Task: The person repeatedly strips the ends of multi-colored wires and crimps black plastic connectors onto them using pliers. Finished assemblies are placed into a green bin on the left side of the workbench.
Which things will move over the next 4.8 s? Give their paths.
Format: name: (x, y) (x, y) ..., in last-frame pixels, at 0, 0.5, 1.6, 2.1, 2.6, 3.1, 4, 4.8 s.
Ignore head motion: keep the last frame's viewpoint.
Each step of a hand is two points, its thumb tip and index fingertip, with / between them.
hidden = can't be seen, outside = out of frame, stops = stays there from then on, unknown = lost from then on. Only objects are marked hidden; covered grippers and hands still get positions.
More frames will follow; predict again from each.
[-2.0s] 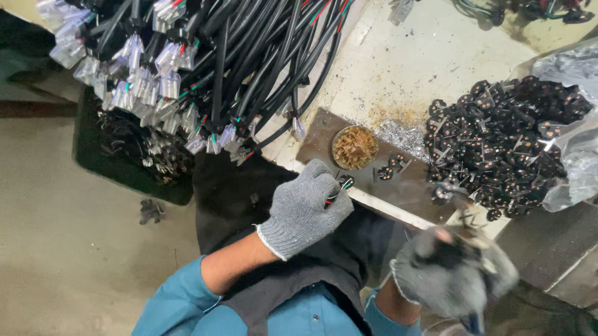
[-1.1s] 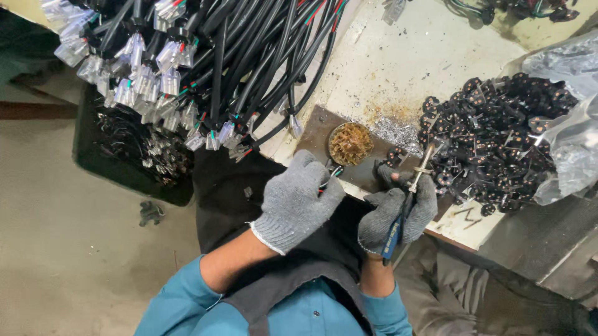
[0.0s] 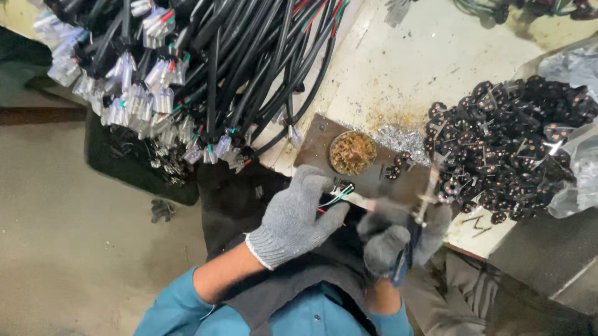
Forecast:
blue-handled soldering iron: (417, 224) (397, 245) (411, 226) (375, 214) (371, 220) (373, 215) (367, 209) (368, 245)
black cable with colored wires: (329, 203) (337, 211) (347, 214) (340, 195) (337, 190) stops
round black connector: (347, 187) (348, 190) (359, 206) (349, 190) (345, 193) (343, 187) stops
left hand: (341, 210)/(326, 183) (337, 228)/(337, 215) (340, 229)/(339, 217) (331, 203)/(327, 196) (331, 187)/(334, 178) (336, 197)/(328, 188) (342, 201)/(328, 191) (343, 201)/(328, 194)
right hand: (400, 230)/(414, 206) (361, 245)/(399, 218) (384, 214)/(420, 211) (338, 197)/(371, 193) (341, 201)/(360, 192) (345, 195)/(356, 193) (354, 193)/(359, 192) (364, 233)/(368, 223)

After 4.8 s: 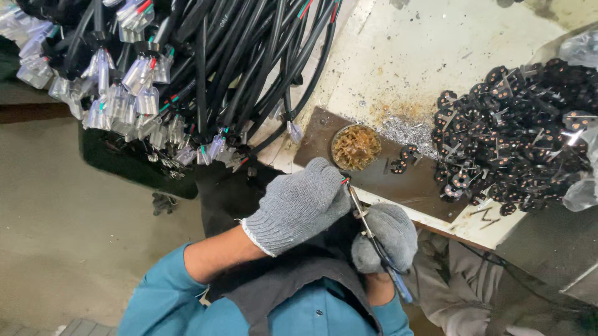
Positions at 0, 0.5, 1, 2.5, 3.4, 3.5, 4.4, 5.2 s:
blue-handled soldering iron: (372, 238) (371, 237) (377, 237) (376, 236) (488, 256) (440, 232) (441, 212) (397, 204)
black cable with colored wires: (341, 183) (338, 180) (340, 180) (339, 180) (341, 174) (340, 175) (309, 170) (317, 173)
round black connector: (344, 178) (342, 175) (344, 175) (341, 175) (347, 168) (346, 168) (320, 163) (325, 165)
left hand: (345, 194)/(330, 188) (345, 187)/(328, 187) (347, 189)/(330, 188) (345, 193)/(328, 190) (346, 183)/(332, 180) (346, 181)/(332, 178) (320, 175)/(303, 174) (327, 176)/(310, 176)
right hand: (368, 226)/(372, 215) (358, 231)/(365, 215) (370, 229)/(372, 213) (369, 220)/(369, 210) (454, 232)/(471, 219) (413, 192)/(437, 180) (421, 188)/(452, 186) (389, 184)/(388, 181)

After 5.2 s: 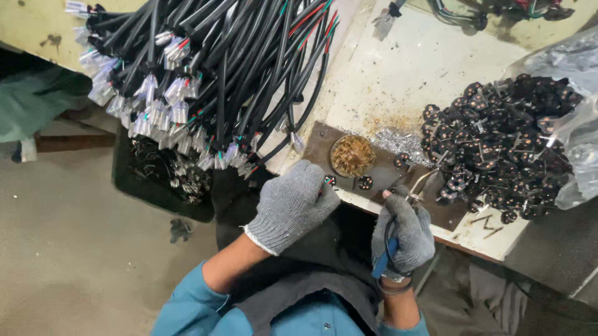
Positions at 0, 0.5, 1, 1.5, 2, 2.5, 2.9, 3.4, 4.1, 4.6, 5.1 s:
blue-handled soldering iron: (400, 217) (378, 217) (390, 203) (412, 205) (397, 198) (399, 191) (443, 208) (423, 210) (454, 227) (408, 222) (408, 223)
black cable with colored wires: (322, 188) (326, 183) (328, 178) (325, 182) (292, 230) outside hidden hidden hidden hidden hidden
black cable with colored wires: hidden hidden hidden hidden hidden hidden (306, 73) (337, 213) (365, 218) (357, 220) (346, 227)
round black connector: (330, 180) (332, 176) (333, 172) (332, 176) (321, 228) hidden hidden hidden hidden hidden hidden
round black connector: (402, 161) (402, 161) (402, 161) (402, 161) (402, 161) (393, 188) stops
left hand: (332, 190)/(316, 190) (334, 183)/(319, 181) (337, 181)/(322, 178) (337, 185)/(320, 185) (291, 233)/(299, 217) outside (309, 64)/(305, 60) (347, 215)/(357, 196) (354, 224)/(351, 218) (351, 220)/(351, 225) (349, 230)/(346, 228)
right hand: (392, 198)/(390, 194) (362, 210)/(382, 187) (385, 194)/(396, 181) (389, 189)/(411, 185) (371, 190)/(392, 177) (372, 183)/(395, 165) (423, 201)/(432, 195) (383, 206)/(412, 190) (406, 218)/(455, 208) (371, 223)/(407, 198) (368, 223)/(405, 197)

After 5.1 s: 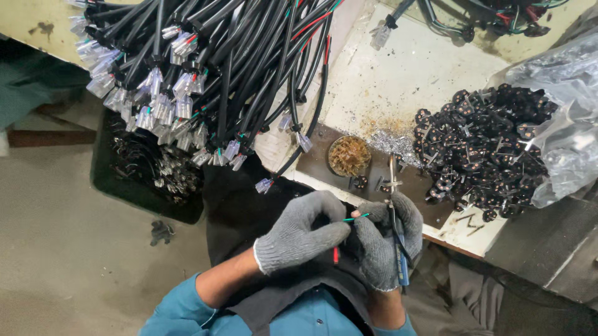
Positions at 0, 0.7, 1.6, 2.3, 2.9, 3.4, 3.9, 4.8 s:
blue-handled soldering iron: (396, 222) (398, 220) (382, 206) (397, 248) (385, 251) (387, 249) (397, 247) (386, 249)
black cable with colored wires: (338, 226) (347, 225) (328, 181) (328, 209) (329, 211) stops
round black connector: (361, 182) (361, 182) (358, 183) (343, 192) stops
left hand: (342, 229)/(339, 227) (346, 225)/(346, 218) (340, 179)/(330, 180) (342, 209)/(331, 203) (344, 214)/(333, 207) stops
right hand: (358, 223)/(394, 197) (360, 218)/(399, 195) (362, 192)/(370, 185) (387, 238)/(389, 223) (369, 239)/(374, 228) (374, 240)/(376, 223) (384, 241)/(385, 222) (371, 237)/(375, 223)

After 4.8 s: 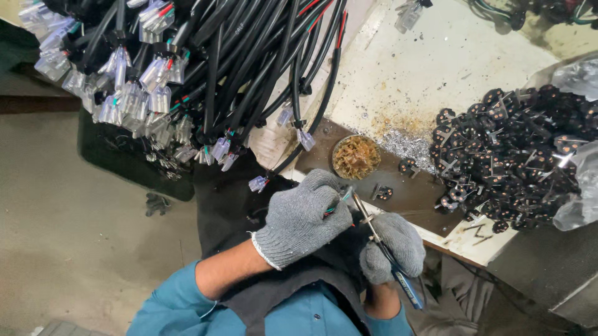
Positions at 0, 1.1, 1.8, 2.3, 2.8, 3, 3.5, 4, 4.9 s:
blue-handled soldering iron: (385, 250) (396, 237) (405, 208) (433, 195) (495, 267) (423, 235) (444, 273) (402, 242) (391, 230)
black cable with colored wires: (331, 210) (328, 203) (334, 200) (323, 190) (324, 200) (324, 200) (328, 197) (337, 196) (332, 206)
round black connector: (345, 192) (345, 192) (349, 186) (335, 178) (340, 183) (340, 184) (344, 185) (345, 191) (342, 190)
left hand: (349, 213)/(334, 203) (343, 203)/(330, 199) (351, 200)/(336, 196) (336, 191)/(321, 188) (340, 200)/(325, 197) (339, 198)/(326, 195) (340, 199)/(326, 197) (340, 205)/(328, 201) (331, 224)/(333, 209)
right hand: (371, 236)/(376, 221) (389, 228)/(384, 215) (379, 191)/(408, 187) (394, 184)/(426, 178) (447, 249)/(476, 238) (411, 232)/(443, 220) (420, 263)/(436, 239) (371, 209)/(374, 209) (356, 229)/(376, 229)

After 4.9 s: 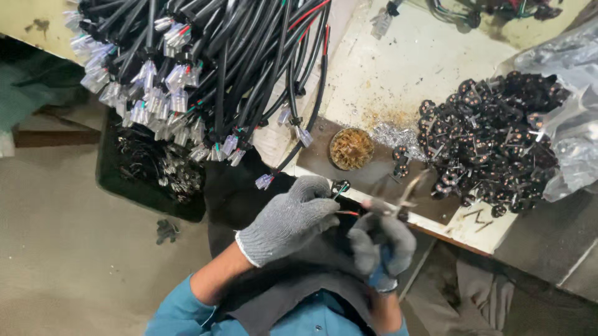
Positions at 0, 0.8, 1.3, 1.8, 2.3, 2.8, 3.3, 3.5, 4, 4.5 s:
blue-handled soldering iron: (394, 226) (392, 222) (396, 204) (400, 206) (377, 221) (369, 210) (373, 211) (382, 213) (399, 245) (374, 249)
black cable with colored wires: (335, 205) (352, 221) (332, 190) (323, 182) (330, 193) (339, 187) (334, 195) (336, 194) (336, 199) (335, 200)
round black connector: (341, 186) (354, 206) (338, 189) (334, 182) (342, 193) (345, 188) (343, 185) (344, 184) (344, 188) (342, 189)
left hand: (335, 223)/(336, 207) (350, 233)/(348, 217) (331, 199)/(324, 193) (331, 187)/(315, 185) (331, 201)/(323, 197) (335, 198)/(334, 187) (347, 200)/(332, 192) (346, 201)/(334, 193) (347, 204)/(334, 197) (348, 206)/(333, 200)
right hand: (361, 228)/(379, 225) (361, 225)/(380, 218) (374, 195)/(394, 197) (369, 200)/(387, 203) (342, 217)/(367, 211) (347, 203)/(356, 203) (351, 197)/(358, 202) (374, 203)/(375, 194) (377, 232)/(380, 219) (368, 237)/(371, 225)

